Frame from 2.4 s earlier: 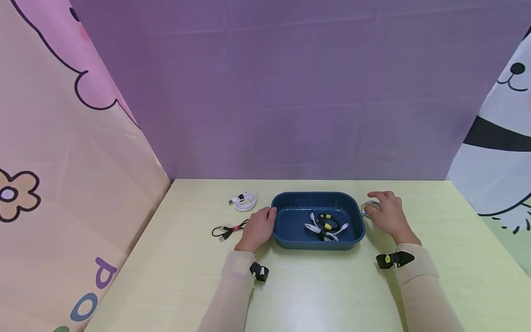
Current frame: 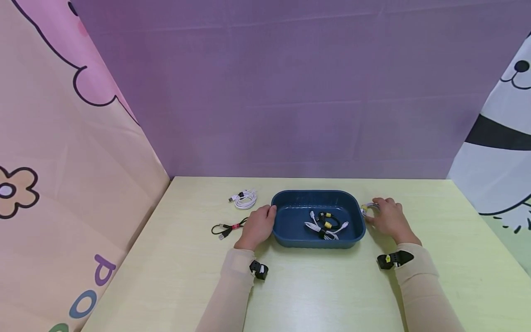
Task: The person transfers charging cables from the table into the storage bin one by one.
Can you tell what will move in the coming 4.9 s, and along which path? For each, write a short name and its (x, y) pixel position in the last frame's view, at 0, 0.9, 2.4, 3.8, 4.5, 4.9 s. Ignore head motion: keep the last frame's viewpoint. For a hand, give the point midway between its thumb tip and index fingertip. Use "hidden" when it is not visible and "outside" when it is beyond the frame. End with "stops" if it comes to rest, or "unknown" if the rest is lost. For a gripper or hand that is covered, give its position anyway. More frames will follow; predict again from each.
white cable with yellow ties: (370, 208) (371, 208) (372, 202) (372, 197) stops
right hand: (359, 208) (359, 208) (360, 201) (359, 197) stops

